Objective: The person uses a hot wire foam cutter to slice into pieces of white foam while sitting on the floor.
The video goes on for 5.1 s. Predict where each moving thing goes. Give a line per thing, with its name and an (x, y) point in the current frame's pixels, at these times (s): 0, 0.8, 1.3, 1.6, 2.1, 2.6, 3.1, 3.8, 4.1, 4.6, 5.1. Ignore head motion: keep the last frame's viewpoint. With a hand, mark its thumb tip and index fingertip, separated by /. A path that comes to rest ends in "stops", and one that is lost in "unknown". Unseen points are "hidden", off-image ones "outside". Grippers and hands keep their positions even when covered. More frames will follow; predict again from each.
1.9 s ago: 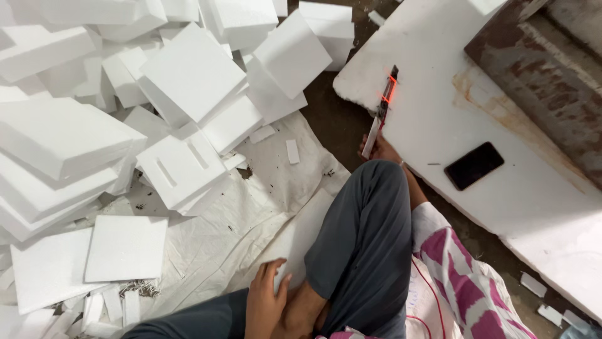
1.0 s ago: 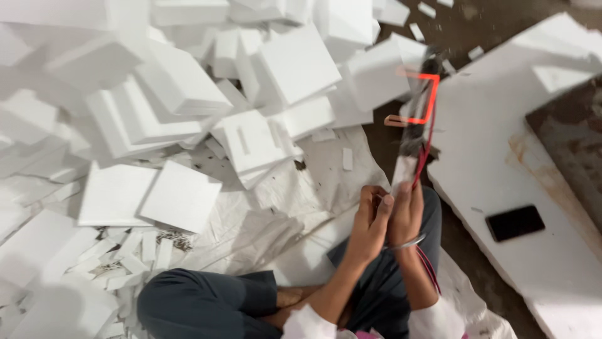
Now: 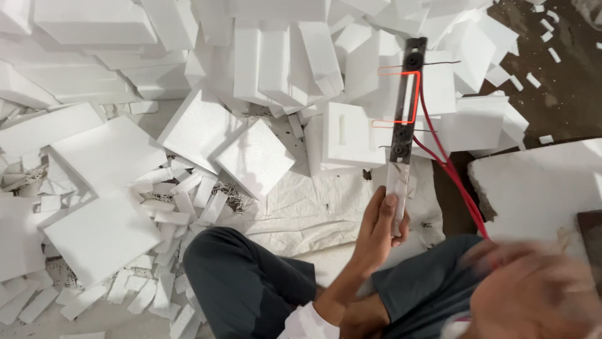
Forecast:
hot wire foam cutter: (404, 132) (433, 155) (401, 142) (381, 146) (390, 157) (382, 175) (371, 176) (347, 179) (332, 181) (407, 155) (410, 161)
square white foam block: (355, 135) (355, 135) (329, 151) (335, 151) (331, 168) (333, 168) (332, 168) (340, 166) (340, 167) (337, 172) hidden
left hand: (391, 196)/(401, 204) (342, 191)/(329, 148) (330, 185)/(319, 152) (335, 187)/(322, 154) (335, 200)/(320, 169) (333, 203)/(322, 172) (336, 203)/(323, 171) (342, 201)/(315, 166) (334, 200)/(315, 166) (326, 197)/(296, 168) (66, 205)/(22, 187)
right hand: (410, 225)/(408, 201) (410, 191)/(417, 191) (392, 174)/(393, 170) (372, 173)/(371, 176) (382, 185)/(381, 184) (386, 217)/(391, 211) (376, 215)/(383, 206) (353, 218)/(360, 211) (338, 223)/(346, 216) (402, 196)/(404, 198) (406, 200)/(407, 199)

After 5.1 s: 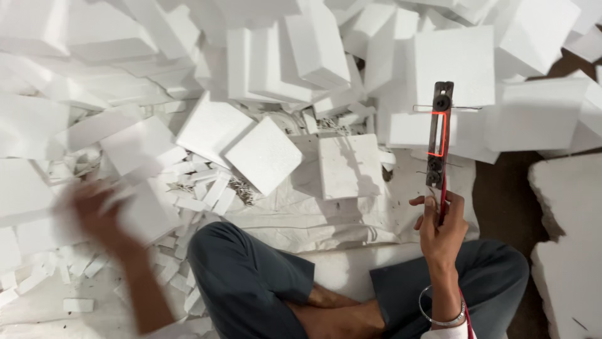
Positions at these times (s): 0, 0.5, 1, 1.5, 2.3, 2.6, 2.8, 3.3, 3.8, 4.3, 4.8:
hot wire foam cutter: (437, 149) (421, 145) (418, 141) (417, 142) (399, 165) (391, 166) (389, 168) (357, 168) (426, 155) (436, 159) (402, 162)
square white foam block: (263, 155) (293, 173) (309, 161) (360, 154) (355, 156) (354, 157) (354, 157) (359, 156) (349, 158) (364, 169) (357, 163)
left hand: (120, 187)/(97, 173) (282, 192)/(259, 170) (287, 171)/(259, 157) (353, 205)/(334, 161) (355, 195)/(342, 164) (355, 195)/(342, 163) (356, 193)/(340, 161) (355, 194)/(334, 160) (325, 197)/(316, 156) (331, 198)/(350, 193) (355, 211)/(346, 173)
right hand: (430, 193)/(434, 193) (418, 192)/(420, 193) (418, 189)/(418, 190) (412, 181)/(412, 185) (400, 218)/(405, 207) (394, 217)/(400, 207) (389, 213)/(396, 205) (361, 217)/(369, 212) (411, 220)/(415, 212) (429, 212)/(432, 208) (407, 216)/(413, 206)

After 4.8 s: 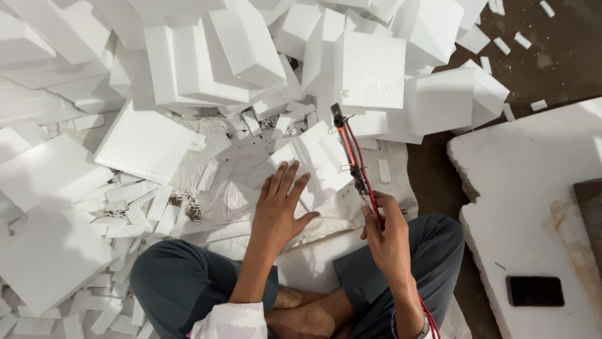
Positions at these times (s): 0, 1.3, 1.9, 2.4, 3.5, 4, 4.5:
hot wire foam cutter: (354, 160) (314, 177) (379, 139) (394, 146) (390, 147) (371, 156) (351, 161)
square white foam block: (313, 165) (314, 161) (317, 164) (195, 230) hidden hidden hidden
square white foam block: (145, 141) (145, 141) (145, 141) (145, 141) (308, 156) (320, 158) (312, 157)
left hand: (316, 211)/(304, 176) (311, 210)/(279, 155) (309, 190)/(265, 153) (182, 238)/(180, 196) (287, 178)/(270, 168) (308, 195)/(297, 166) (310, 193)/(296, 168)
right hand: (364, 209)/(368, 200) (329, 222)/(334, 211) (378, 186)/(380, 191) (390, 191)/(393, 191) (383, 191)/(387, 191) (378, 204)/(381, 202) (357, 206)/(364, 197)

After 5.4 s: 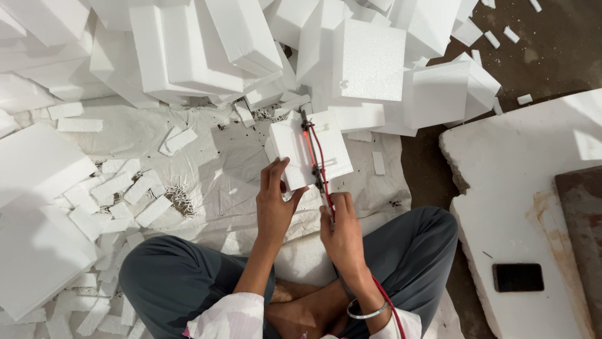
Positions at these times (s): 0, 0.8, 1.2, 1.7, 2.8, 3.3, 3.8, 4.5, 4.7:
hot wire foam cutter: (315, 162) (396, 145) (389, 142) (362, 164) (323, 163) (302, 171) (360, 140) (398, 140) (376, 145)
square white foam block: (311, 151) (321, 165) (315, 170) (302, 161) (304, 155) (305, 154) (309, 154) (316, 176) (317, 180)
left hand: (308, 187)/(287, 160) (302, 205)/(297, 167) (272, 195)/(291, 183) (301, 200)/(286, 175) (305, 192)/(287, 165) (305, 189)/(284, 165) (302, 192)/(290, 167) (289, 192)/(256, 165) (302, 194)/(277, 168)
right hand: (323, 208)/(330, 200) (384, 183)/(389, 179) (380, 185)/(385, 182) (365, 213)/(369, 206) (331, 206)/(339, 197) (314, 215)/(320, 204) (356, 200)/(360, 189) (380, 183)/(384, 184) (365, 187)/(368, 189)

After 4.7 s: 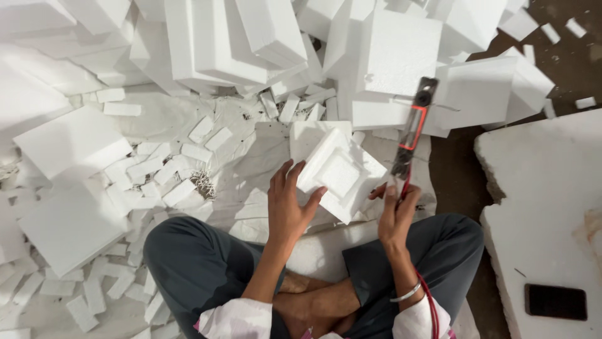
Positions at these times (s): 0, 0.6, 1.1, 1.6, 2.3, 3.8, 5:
hot wire foam cutter: (409, 143) (416, 136) (391, 142) (400, 144) (365, 155) (318, 162) (418, 130)
square white foam block: (72, 144) (72, 144) (100, 156) (331, 143) (324, 150) (328, 147) (335, 153)
left hand: (324, 189)/(301, 161) outside (121, 203)/(81, 188) (314, 182)/(309, 154) (321, 189)/(308, 163) (317, 190)/(304, 160) (307, 177)/(314, 166)
right hand: (393, 186)/(396, 189) (391, 186)/(398, 184) (389, 190)/(393, 192) (396, 194)/(399, 184) (368, 204)/(374, 195) (326, 213)/(333, 204) (402, 181)/(408, 175)

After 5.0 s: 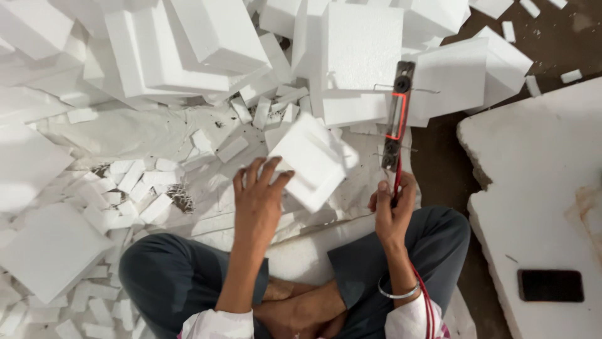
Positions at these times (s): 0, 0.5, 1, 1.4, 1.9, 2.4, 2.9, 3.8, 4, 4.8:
hot wire foam cutter: (394, 132) (374, 158) (345, 165) (338, 165) (326, 166) (297, 174) (386, 140) (404, 136) (405, 142) (413, 151)
square white foam block: (310, 163) (304, 174) (301, 161) (301, 160) (304, 159) (304, 158) (303, 164) hidden hidden hidden
square white foam block: (26, 165) (26, 165) (26, 165) (26, 165) (26, 165) (26, 165) (26, 165) (26, 165) (24, 158) (295, 153)
left hand: (285, 189)/(290, 177) (302, 215)/(286, 169) (301, 200)/(284, 168) (304, 201)/(286, 168) (304, 199)/(284, 167) (301, 201)/(282, 174) (287, 201)/(283, 174) (25, 216)/outside (58, 188)/(20, 175) (305, 198)/(274, 169)
right hand: (383, 185)/(388, 178) (377, 207)/(381, 199) (352, 215)/(358, 208) (347, 216)/(355, 205) (332, 217)/(340, 206) (310, 224)/(315, 213) (374, 197)/(382, 187) (383, 183)/(391, 179) (384, 189)/(395, 180) (393, 192)/(398, 193)

